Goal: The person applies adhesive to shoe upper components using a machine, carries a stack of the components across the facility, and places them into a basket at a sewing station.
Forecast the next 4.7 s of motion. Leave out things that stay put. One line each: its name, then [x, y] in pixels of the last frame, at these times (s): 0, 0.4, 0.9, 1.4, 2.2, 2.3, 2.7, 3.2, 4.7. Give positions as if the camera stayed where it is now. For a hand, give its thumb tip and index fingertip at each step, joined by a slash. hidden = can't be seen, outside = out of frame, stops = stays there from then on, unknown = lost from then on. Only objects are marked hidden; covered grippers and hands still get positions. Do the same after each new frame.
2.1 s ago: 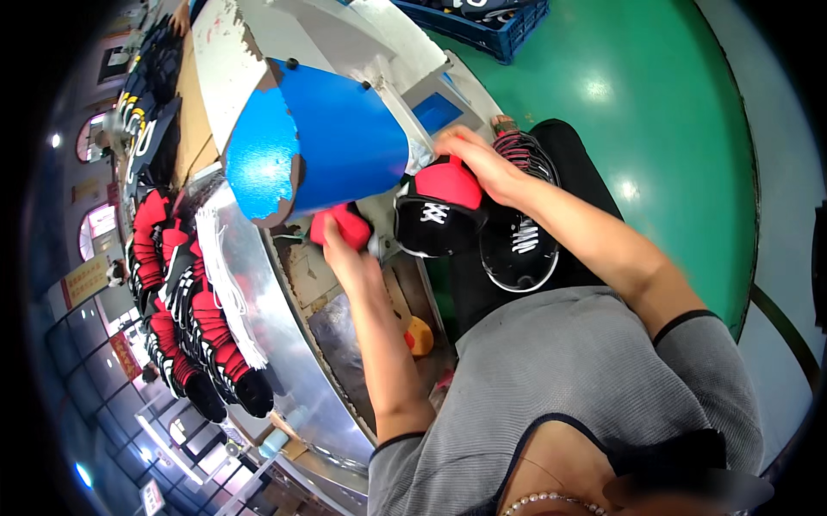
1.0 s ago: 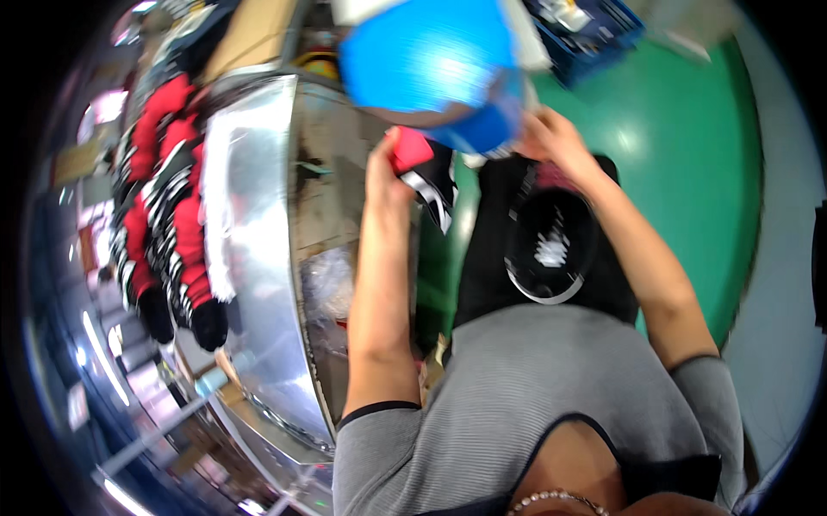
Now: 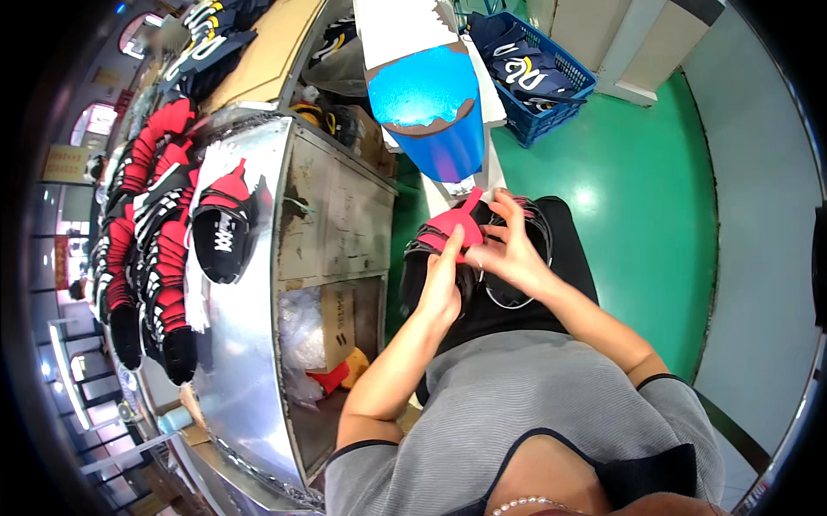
red and black shoe upper: [439, 252] [380, 227] [429, 207] [398, 279] [419, 225] [401, 215] [210, 323] [217, 218] [217, 218]
red and black shoe upper: hidden [475, 276] [463, 245] [457, 237] hidden hidden hidden hidden hidden
small bunch of red and black shoe uppers: hidden hidden hidden hidden hidden hidden hidden [483, 245] [431, 258]
stack of red and black shoe uppers: [519, 255] [519, 255] [519, 255] [519, 255] [519, 255] [517, 250] [517, 260] [529, 271] [529, 271]
left hand: [456, 230]/[471, 229] [399, 214]/[407, 213] [425, 190]/[433, 187] [422, 256]/[421, 266] [395, 165]/[409, 167] [387, 180]/[397, 180] [209, 275]/[207, 275] [388, 282]/[408, 267] [434, 245]/[434, 240]
right hand: [468, 248]/[499, 195] [463, 209]/[467, 200] [462, 181]/[465, 186] [484, 190]/[482, 194] [487, 151]/[484, 160] [497, 201]/[502, 180] [523, 227]/[520, 208] [502, 229]/[542, 175] [451, 216]/[444, 217]

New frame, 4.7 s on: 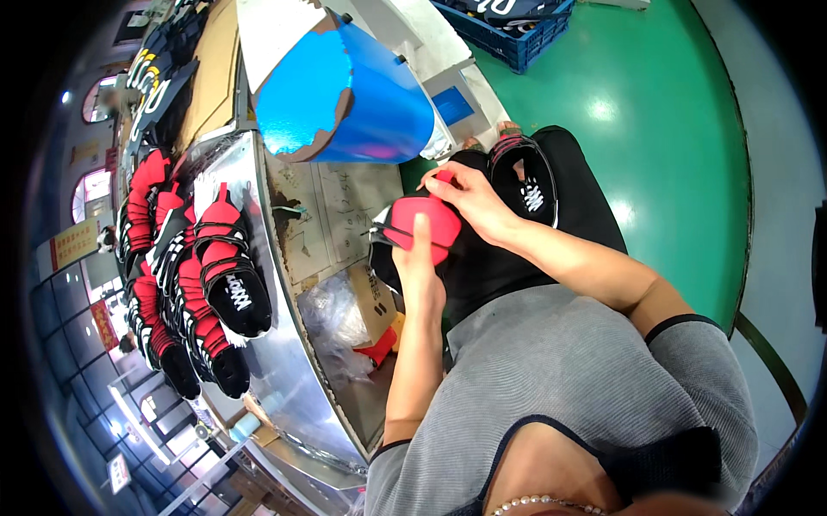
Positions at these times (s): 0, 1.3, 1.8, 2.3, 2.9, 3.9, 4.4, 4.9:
small bunch of red and black shoe uppers: [413, 239] [245, 318] stops
stack of red and black shoe uppers: [525, 184] [540, 177] [480, 188] [546, 177] [477, 182] [457, 202] [465, 180] [414, 233]
left hand: [417, 221]/[419, 213] [227, 285]/[228, 284] [461, 201]/[495, 185] [419, 201]/[431, 197] [408, 160]/[414, 152] [431, 186]/[430, 181] [394, 146]/[398, 143] [439, 210]/[428, 200]
right hand: [428, 186]/[424, 187] [537, 135]/[520, 99] [503, 192]/[522, 114] [531, 126]/[530, 118] [438, 147]/[444, 143] [464, 169]/[466, 151] [433, 125]/[439, 132] [448, 160]/[443, 161]

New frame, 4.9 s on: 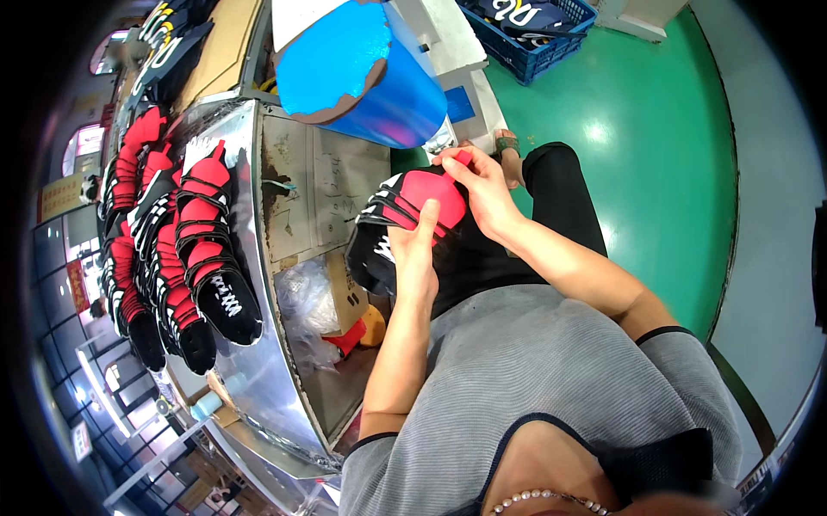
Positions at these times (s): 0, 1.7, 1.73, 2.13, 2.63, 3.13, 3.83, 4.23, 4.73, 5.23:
stack of red and black shoe uppers: [407, 222] [310, 324] [303, 331] [212, 277] hidden hidden hidden hidden hidden hidden
left hand: [434, 203]/[424, 193] [310, 323]/[312, 323] [303, 331]/[304, 332] [218, 278]/[216, 292] [133, 179]/[114, 187] unknown
right hand: [449, 158]/[443, 158] [423, 127]/[423, 112] [413, 132]/[414, 116] [201, 183]/[200, 141] unknown

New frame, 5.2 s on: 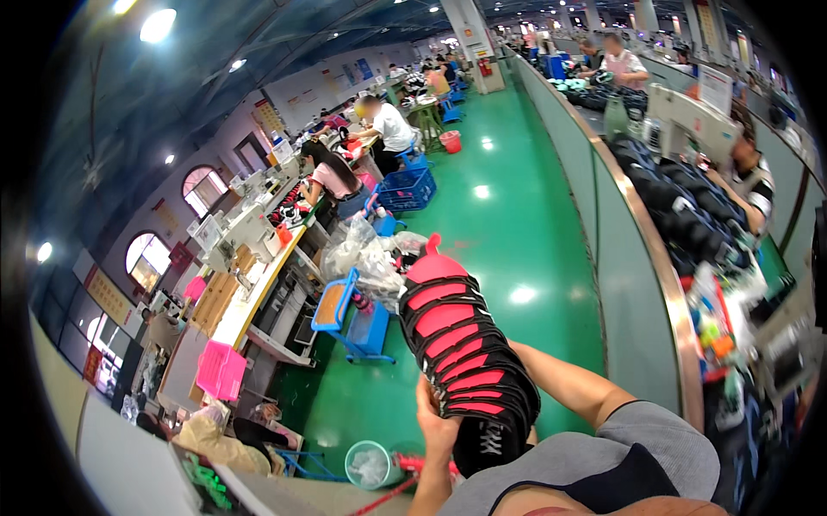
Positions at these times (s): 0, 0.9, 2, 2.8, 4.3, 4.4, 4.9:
stack of red and black shoe uppers: [465, 351] [429, 158] [386, 131] [357, 141] [351, 147] stops
left hand: [472, 398]/[426, 368] [434, 163]/[410, 159] [385, 132]/[374, 134] [354, 139]/[347, 142] [377, 154]/[376, 156] [380, 155]/[380, 156] [388, 150]/[388, 153]
right hand: [471, 311]/[447, 325] [432, 150]/[425, 163] [388, 126]/[384, 133] [359, 135]/[356, 142] [375, 148]/[374, 149] [387, 152]/[388, 153] [420, 154]/[418, 157]

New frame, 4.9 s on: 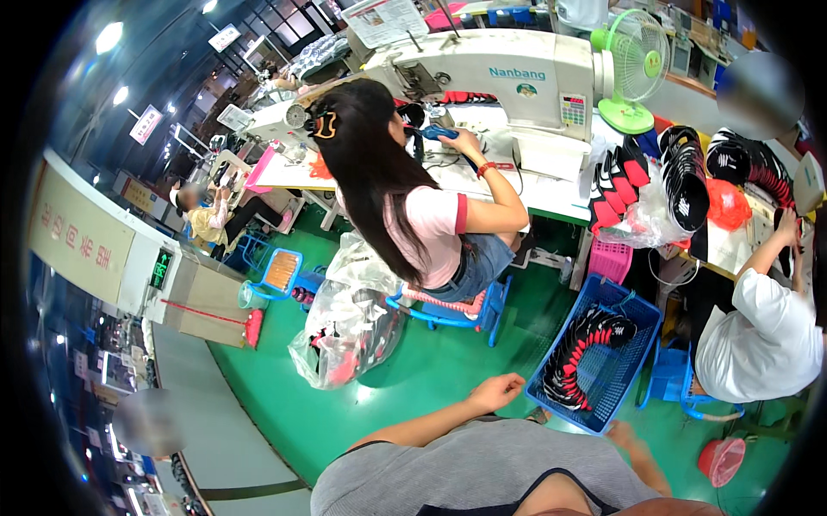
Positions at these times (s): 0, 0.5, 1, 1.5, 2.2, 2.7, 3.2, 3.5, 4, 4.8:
blue plastic basket with shoe uppers: [594, 355] [594, 355] [594, 355] [584, 381] [584, 382] [560, 393] [553, 389] [555, 397] [552, 396] [448, 356]
left hand: [518, 391]/[522, 383] [364, 354]/[370, 348] [314, 357]/[320, 355] [330, 365]/[334, 366] [361, 379]/[363, 379] [505, 391]/[515, 386] [544, 360]/[551, 361] [510, 389]/[522, 388] [504, 403]/[517, 397] [387, 322]/[396, 312]
right hand: [607, 436]/[610, 424] [568, 388]/[576, 384] [471, 408]/[483, 406] [509, 406]/[527, 408] [501, 422]/[514, 417] [500, 442]/[506, 445] [522, 426]/[527, 436] [500, 423]/[507, 428] [537, 432]/[540, 431] [483, 392]/[482, 395]

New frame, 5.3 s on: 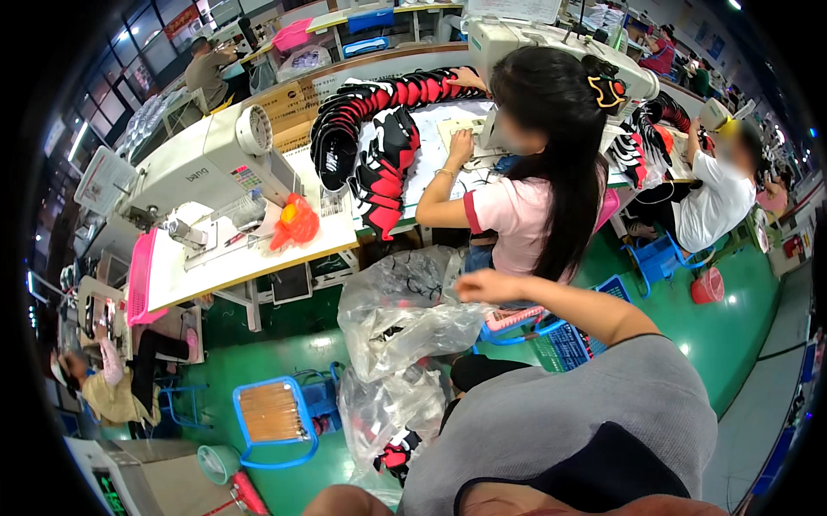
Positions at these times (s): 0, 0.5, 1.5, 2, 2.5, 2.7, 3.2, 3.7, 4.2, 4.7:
long stack of black, white and red shoe uppers: [362, 110] [362, 110] [363, 108] [366, 108] [346, 71] [320, 57] [161, 246] hidden hidden hidden
left hand: outside [220, 229]/[186, 157] [328, 138]/[324, 118] [329, 134]/[333, 115] [312, 110]/[317, 90] [295, 100]/[299, 73] [205, 366]/[154, 341] unknown
right hand: [464, 300]/[460, 291] [402, 117]/[403, 114] [428, 92]/[449, 77] [429, 94]/[438, 80] [415, 53]/[419, 37] [403, 23]/[408, 6] [319, 9]/outside unknown

